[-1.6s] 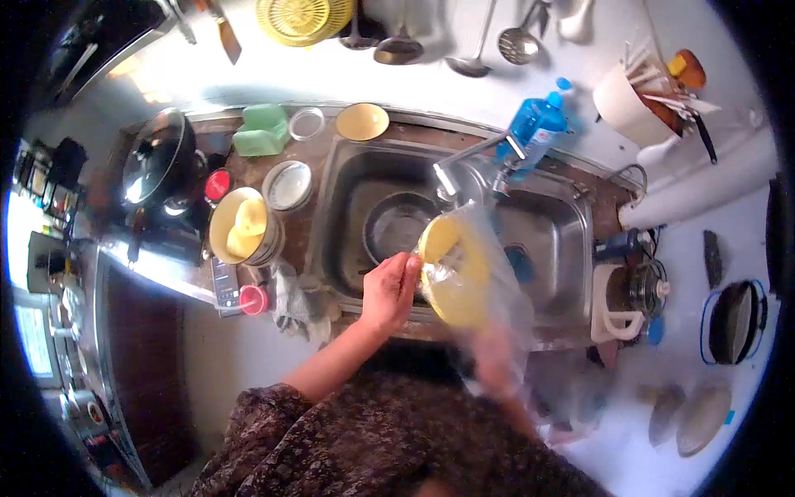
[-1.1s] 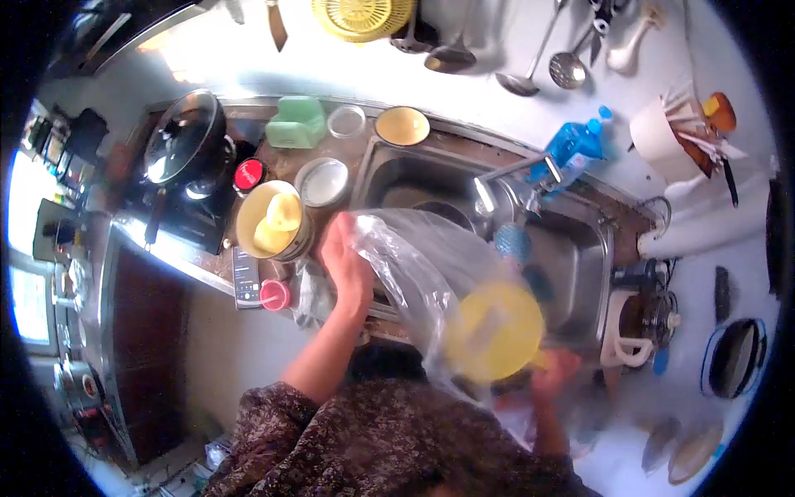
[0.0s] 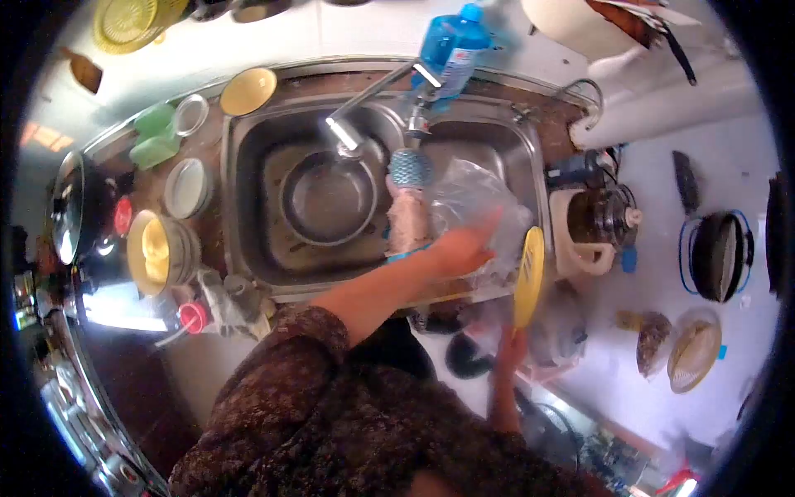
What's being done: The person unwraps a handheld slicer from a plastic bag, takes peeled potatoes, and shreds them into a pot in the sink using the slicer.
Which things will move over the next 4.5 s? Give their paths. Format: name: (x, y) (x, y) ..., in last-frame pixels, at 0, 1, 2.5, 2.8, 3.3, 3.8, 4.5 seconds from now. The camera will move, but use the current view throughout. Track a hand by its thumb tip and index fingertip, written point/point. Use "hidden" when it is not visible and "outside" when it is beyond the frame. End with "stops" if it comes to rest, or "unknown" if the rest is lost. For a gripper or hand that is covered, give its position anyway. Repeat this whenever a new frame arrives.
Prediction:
yellow handheld slicer: (529, 273) (482, 191) (300, 241) (300, 246) (294, 244) (301, 233) (312, 218)
clear plastic bag: (475, 214) (459, 181) stops
larger peeled potato: (154, 240) (154, 240) (154, 240) (154, 240) (151, 245) (134, 250) (403, 183)
left hand: (491, 255)/(492, 206) (309, 296)/(307, 284) (320, 270)/(332, 277) (325, 272)/(335, 279) (322, 271)/(334, 285) (321, 267)/(330, 274) (321, 254)/(327, 256)
right hand: (507, 327)/(506, 329) (499, 224)/(480, 234) (317, 247)/(315, 262) (176, 259)/(169, 241) (154, 257)/(145, 248) (145, 270)/(132, 238) (407, 175)/(397, 177)

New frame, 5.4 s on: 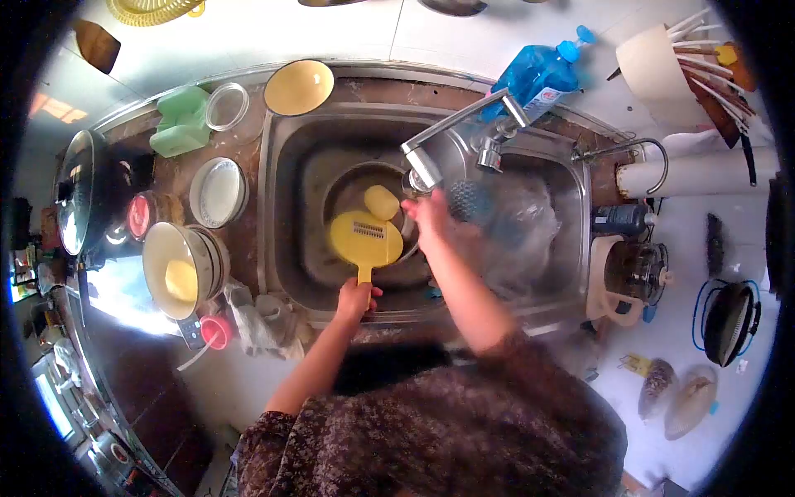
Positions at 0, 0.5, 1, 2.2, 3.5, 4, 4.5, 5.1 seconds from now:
yellow handheld slicer: (365, 239) (370, 245) (373, 243) (384, 234) (379, 228) (374, 241) (387, 255) (363, 242)
larger peeled potato: (381, 201) (381, 201) (381, 201) (400, 196) (408, 221) (408, 206) (410, 208) (413, 210)
smaller peeled potato: (180, 280) (180, 280) (180, 280) (180, 280) (180, 280) (180, 280) (180, 280) (265, 253)
left hand: (368, 285)/(371, 285) (375, 283)/(379, 287) (377, 281)/(384, 282) (384, 269)/(390, 277) (388, 268)/(393, 271) (391, 275)/(382, 272) (405, 265)/(394, 265) (356, 274)/(370, 261)
right hand: (421, 190)/(422, 189) (501, 165)/(485, 161) (501, 169)/(482, 160) (392, 209)/(399, 189) (399, 224)/(418, 213) (399, 217)/(413, 201) (245, 260)/(237, 245) (180, 303)/(168, 284)

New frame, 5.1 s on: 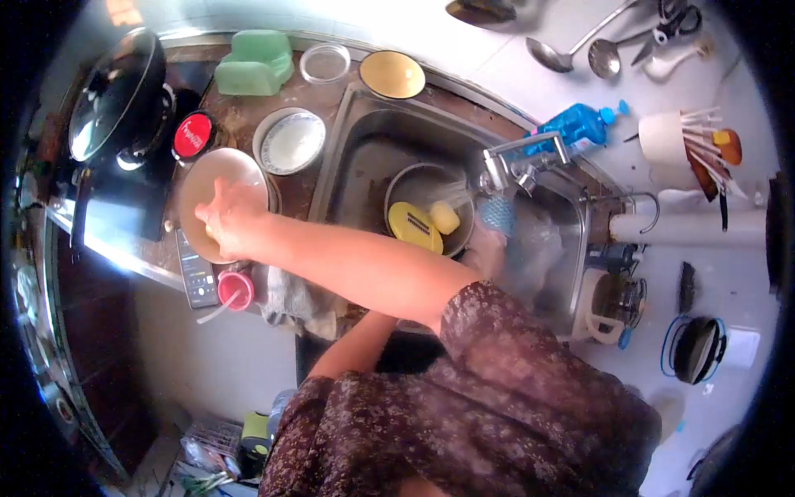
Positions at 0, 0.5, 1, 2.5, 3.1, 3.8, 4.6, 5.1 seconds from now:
smaller peeled potato: (336, 213) (418, 210) (418, 198) (420, 193) (414, 188) (427, 225) (412, 206) (413, 222)
left hand: (405, 256)/(415, 248) (421, 266)/(416, 261) (418, 272)/(413, 266) (420, 268)/(422, 268) (420, 265)/(421, 265) (423, 257)/(428, 262) (420, 263)/(419, 269) (419, 262)/(421, 269)
right hand: (224, 242)/(212, 218) (419, 210)/(420, 193) (417, 208)/(427, 192) (533, 186)/(514, 187) (406, 195)/(416, 180) (422, 233)/(430, 213) (405, 204)/(416, 196) (406, 225)/(415, 216)

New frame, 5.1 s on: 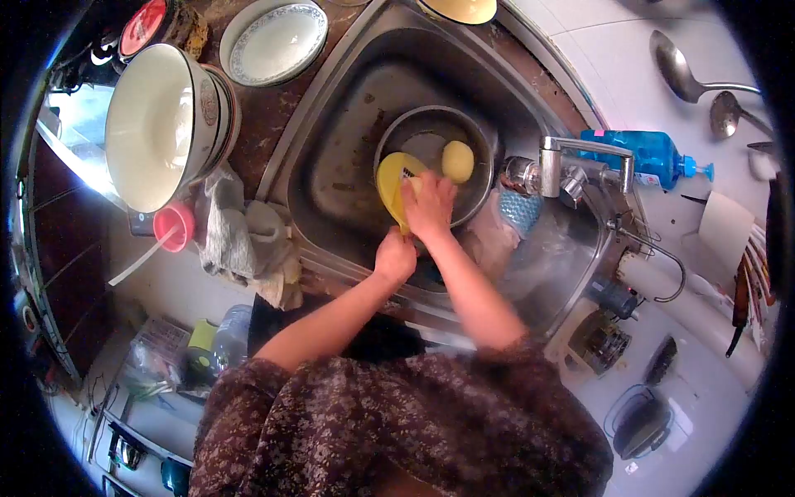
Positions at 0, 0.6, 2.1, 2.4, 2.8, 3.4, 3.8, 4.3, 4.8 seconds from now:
yellow handheld slicer: (397, 185) (400, 198) (397, 193) (398, 202) (398, 195) (402, 205) (393, 200) (394, 205) (401, 212)
left hand: (408, 233)/(408, 240) (413, 239)/(410, 246) (407, 238)/(402, 237) (413, 241)/(408, 242) (410, 239)/(407, 240) (412, 250)/(407, 246) (411, 249)/(406, 246) (409, 247)/(402, 246) (407, 259)/(401, 259)
right hand: (407, 184)/(422, 175) (418, 153)/(426, 155) (421, 167)/(420, 168) (418, 164)/(421, 162) (416, 187)/(417, 189) (419, 167)/(423, 168) (409, 190)/(410, 190) (417, 159)/(422, 159) (414, 158)/(420, 161)

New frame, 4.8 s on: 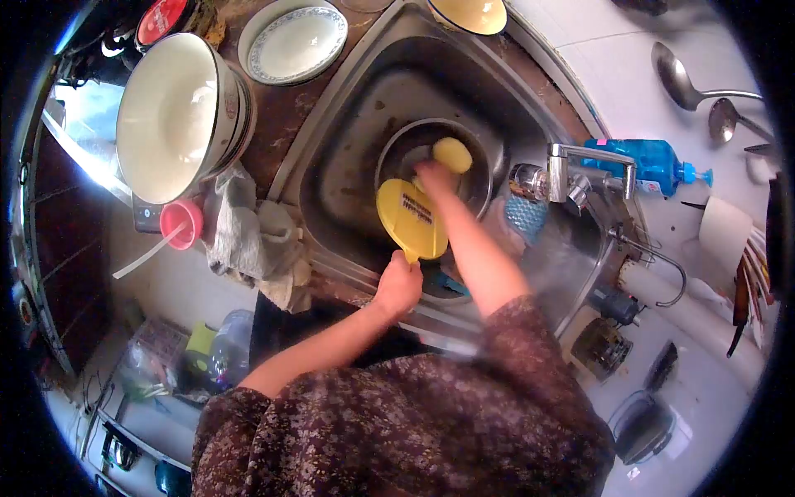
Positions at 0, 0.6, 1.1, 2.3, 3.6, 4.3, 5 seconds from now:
yellow handheld slicer: (410, 217) (414, 210) (418, 196) (410, 194) (405, 196) stops
smaller peeled potato: (422, 181) (455, 189) (447, 208) (446, 198) (427, 197) (428, 187) (429, 188)
left hand: (415, 264)/(408, 264) (414, 256)/(409, 256) (423, 251)/(409, 243) (414, 237)/(407, 240) (407, 243)/(400, 240) stops
right hand: (421, 165)/(426, 168) (464, 167)/(453, 169) (453, 181)/(436, 191) (446, 188)/(445, 185) (427, 189)/(433, 181) (431, 177)/(441, 168) (431, 180)/(440, 172)

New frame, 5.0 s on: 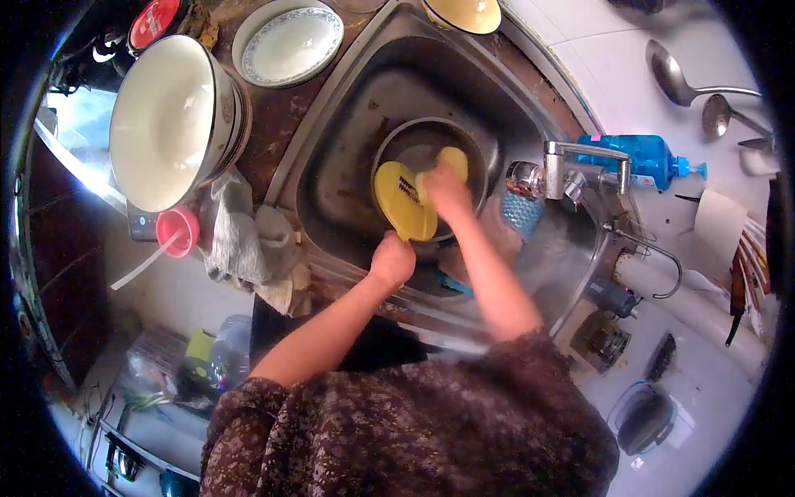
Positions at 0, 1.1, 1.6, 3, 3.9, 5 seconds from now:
yellow handheld slicer: (404, 200) (398, 207) (395, 198) (400, 206) (422, 200) (408, 188)
smaller peeled potato: (425, 188) hidden hidden hidden (474, 210) (444, 201)
right hand: (427, 180)/(435, 172) (414, 170)/(421, 168) (412, 203)/(419, 195) (415, 176)/(420, 176) (489, 199)/(475, 195) (457, 196)/(452, 189)

